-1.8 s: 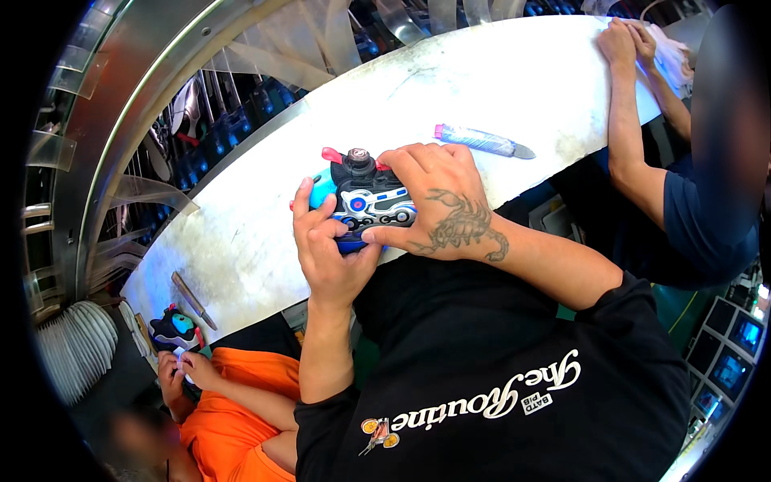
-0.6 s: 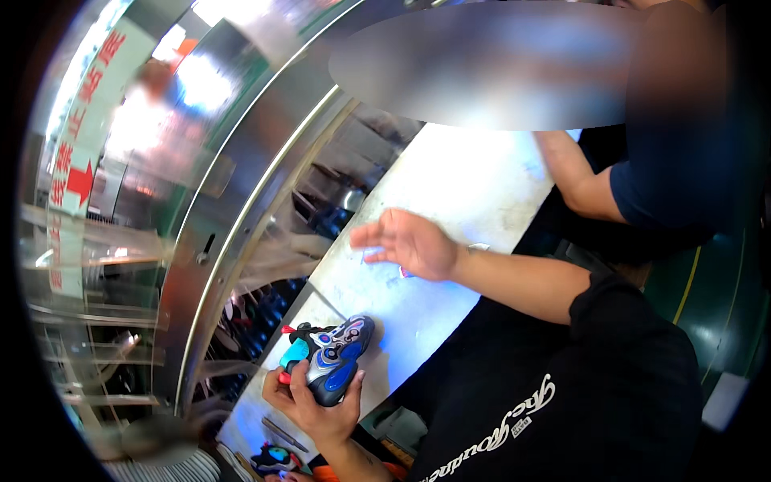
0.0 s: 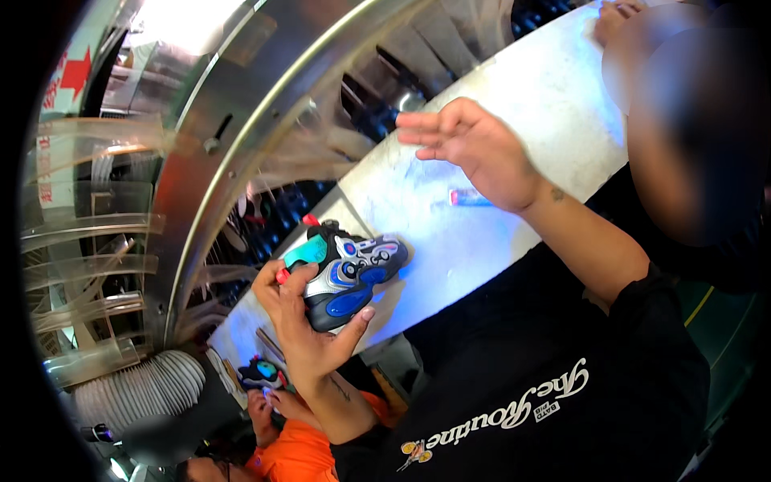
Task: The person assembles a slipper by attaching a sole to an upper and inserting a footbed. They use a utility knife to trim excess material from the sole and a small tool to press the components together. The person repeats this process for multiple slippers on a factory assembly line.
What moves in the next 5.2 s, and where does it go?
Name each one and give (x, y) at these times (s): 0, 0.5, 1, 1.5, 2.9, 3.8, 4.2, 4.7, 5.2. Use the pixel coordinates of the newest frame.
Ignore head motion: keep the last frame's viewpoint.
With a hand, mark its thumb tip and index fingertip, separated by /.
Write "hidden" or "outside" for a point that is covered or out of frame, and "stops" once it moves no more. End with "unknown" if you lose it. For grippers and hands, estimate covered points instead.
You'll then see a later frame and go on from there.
black and blue sneaker on teal last: (346, 275) (351, 293) (397, 277) (396, 246) (392, 260) (389, 261) (394, 262) (392, 267) (390, 269)
flat metal tool with red end: (470, 198) (470, 198) (470, 198) (473, 199) (428, 219) (404, 241) (434, 209) (386, 216) (415, 205)
left hand: (365, 312)/(310, 269) (400, 333)/(332, 275) (430, 297)/(357, 257) (395, 275)/(366, 225) (418, 289)/(369, 232) (407, 279)/(367, 234) (411, 286)/(365, 237) (428, 298)/(364, 245) (425, 301)/(363, 247)
right hand: (444, 166)/(439, 147) (381, 334)/(365, 301) (447, 296)/(428, 266) (479, 211)/(473, 181) (411, 193)/(428, 221) (404, 276)/(394, 209) (410, 186)/(432, 213) (344, 207)/(381, 224) (390, 155)/(421, 194)

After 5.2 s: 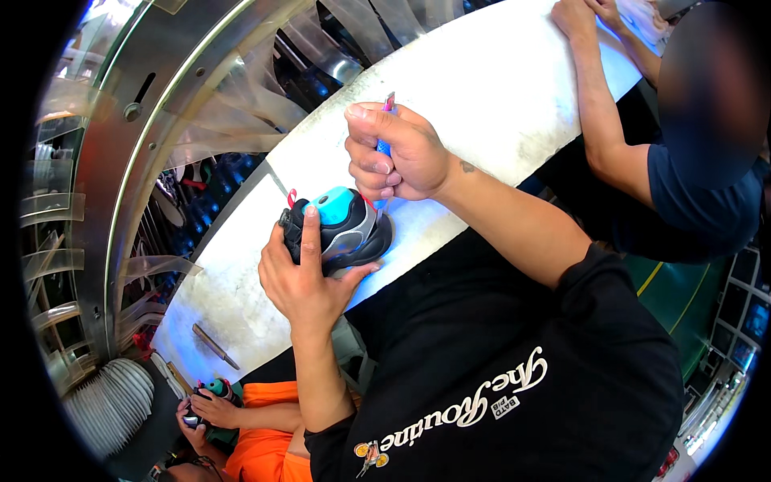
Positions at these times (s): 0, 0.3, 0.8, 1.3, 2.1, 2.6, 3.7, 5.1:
black and blue sneaker on teal last: (339, 231) (336, 230) (334, 229) (336, 231) (335, 232) (331, 240) (290, 280) (331, 264)
flat metal tool with red end: (384, 147) (379, 145) (399, 163) (415, 156) (430, 181) (431, 115) (413, 167) (413, 167)
left hand: (375, 265)/(310, 206) (368, 262)/(310, 203) (361, 256)/(307, 200) (361, 251)/(306, 199) (363, 251)/(304, 198) (361, 258)/(293, 213) (340, 287)/(249, 252) (359, 285)/(318, 239)
right hand: (350, 102)/(379, 146) (346, 107)/(372, 146) (390, 99)/(398, 133) (398, 113)/(408, 148) (416, 141)/(426, 170) (402, 118)/(416, 108) (363, 363)/(256, 244) (353, 303)/(343, 238)

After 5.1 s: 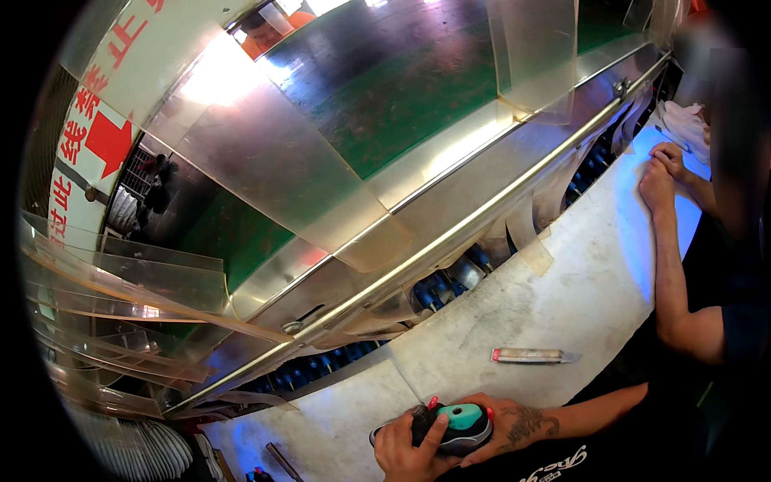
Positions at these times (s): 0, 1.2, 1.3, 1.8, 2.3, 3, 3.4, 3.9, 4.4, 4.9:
black and blue sneaker on teal last: (448, 429) (443, 409) (443, 408) (439, 407) (437, 416) (410, 443) (381, 453) (370, 468) (358, 461) (355, 465)
left hand: (468, 445)/(444, 413) (462, 420)/(423, 392) (465, 422)/(429, 394) (463, 418)/(430, 394) (464, 426)/(416, 404) outside/(368, 388) outside/(343, 397) outside/(346, 452) outside/(324, 450) (378, 481)/(321, 462)
right hand: (465, 460)/(457, 406) (462, 444)/(442, 365) (462, 440)/(444, 369) (453, 436)/(448, 376) (364, 365)/(348, 276) (435, 468)/(383, 404) outside/(361, 412) outside/(365, 422) outside/(349, 421) outside/(341, 435)

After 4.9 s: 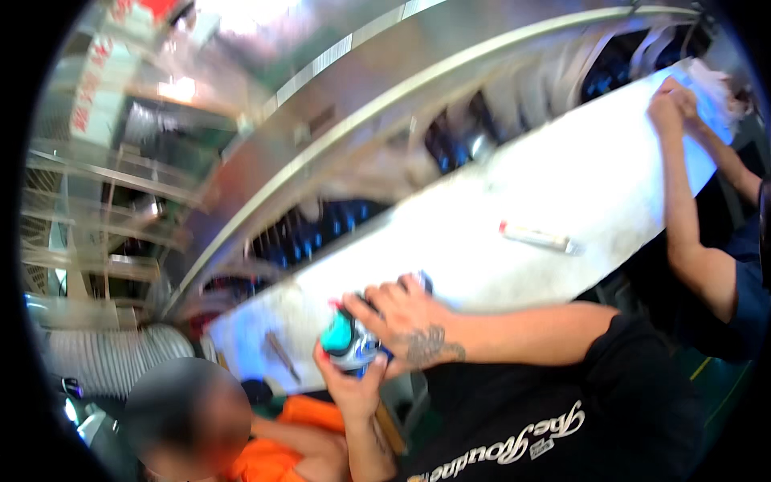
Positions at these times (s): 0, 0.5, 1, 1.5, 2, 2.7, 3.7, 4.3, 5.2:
black and blue sneaker on teal last: (359, 334) (367, 334) (394, 287) (467, 266) (500, 256) (493, 255) (435, 285) (433, 287) (437, 271)
left hand: (380, 357)/(325, 332) (354, 372)/(333, 322) (380, 326)/(352, 238) (486, 301)/(438, 217) (489, 303)/(457, 230) (481, 278)/(458, 244) (397, 251)/(398, 247) (391, 264)/(395, 255) (361, 224)/(345, 187)
right hand: (382, 367)/(349, 290) (399, 362)/(380, 294) (391, 337)/(386, 230) (488, 293)/(466, 212) (521, 300)/(511, 217) (504, 277)/(515, 234) (460, 316)/(447, 285) (462, 316)/(449, 280) (457, 302)/(456, 256)

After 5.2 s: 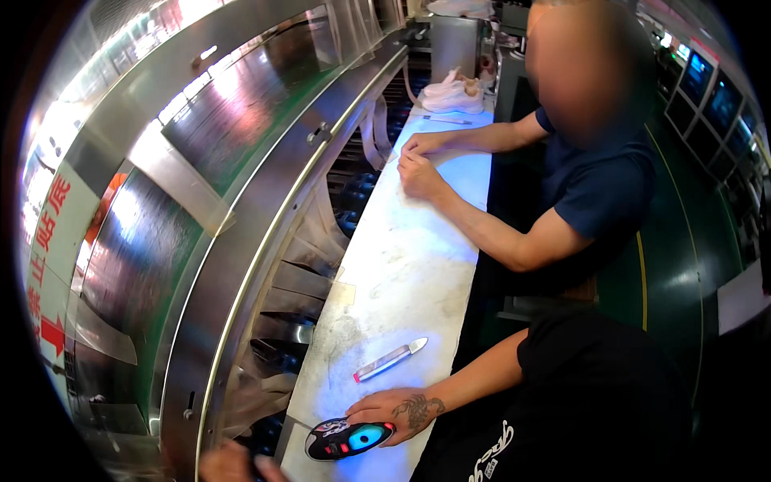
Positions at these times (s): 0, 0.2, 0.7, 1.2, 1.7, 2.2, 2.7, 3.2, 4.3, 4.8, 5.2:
black and blue sneaker on teal last: (349, 439) (352, 457) (367, 466) (379, 454) (381, 454) (353, 431) hidden hidden hidden hidden hidden
left hand: (267, 455)/(238, 443) (317, 474)/(302, 467) (293, 481)/(316, 460) (298, 465)/(309, 452) (298, 469)/(314, 457) (286, 445)/(304, 438) (334, 448)/(335, 450) (313, 465)/(308, 471) (270, 441)/(260, 444) (261, 460)/(250, 466) (240, 421)/(217, 422)
right hand: (384, 443)/(350, 421) (381, 448)/(353, 446) (366, 455)/(343, 446) (327, 449)/(351, 442) (334, 462)/(334, 444) (392, 440)/(352, 410) (98, 429)/(64, 337) (72, 364)/(58, 349) (177, 469)/outside outside/(138, 475) (130, 307)/(117, 273)

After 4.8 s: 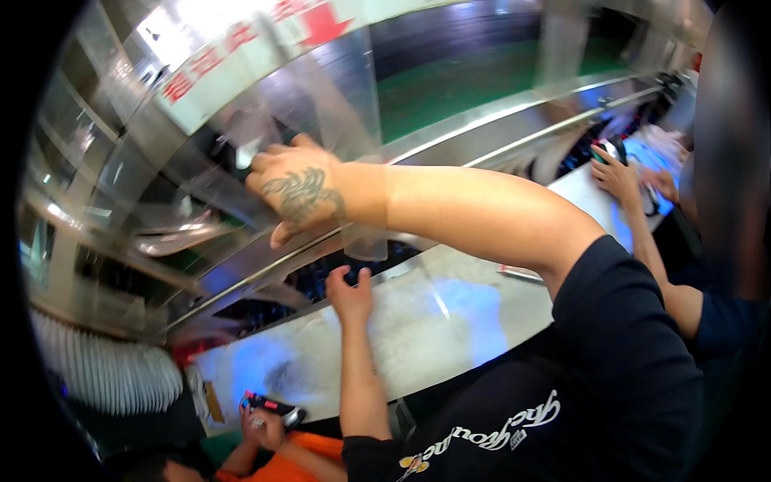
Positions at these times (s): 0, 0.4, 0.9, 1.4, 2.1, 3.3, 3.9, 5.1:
soleless shoe upper on teal last: hidden hidden hidden (435, 320) (434, 327) (451, 352) (452, 352) (424, 336)
black and blue sole with white insert: (251, 142) (251, 142) (251, 142) (217, 173) (469, 280) (491, 313) (491, 313) (492, 319)
left hand: (365, 271)/(347, 268) (376, 233)/(351, 219) (390, 218)/(373, 206) (453, 358)/(435, 338) (455, 360)/(432, 342) (458, 312)/(460, 307) (456, 314)/(458, 310) (447, 373)/(418, 365)
right hand: (284, 242)/(270, 195) (468, 90)/(475, 64) (553, 61)/(556, 41) (221, 218)/(225, 174) (491, 322)/(489, 320) (474, 315)/(474, 309) (471, 314)/(473, 310) (495, 360)/(485, 326)

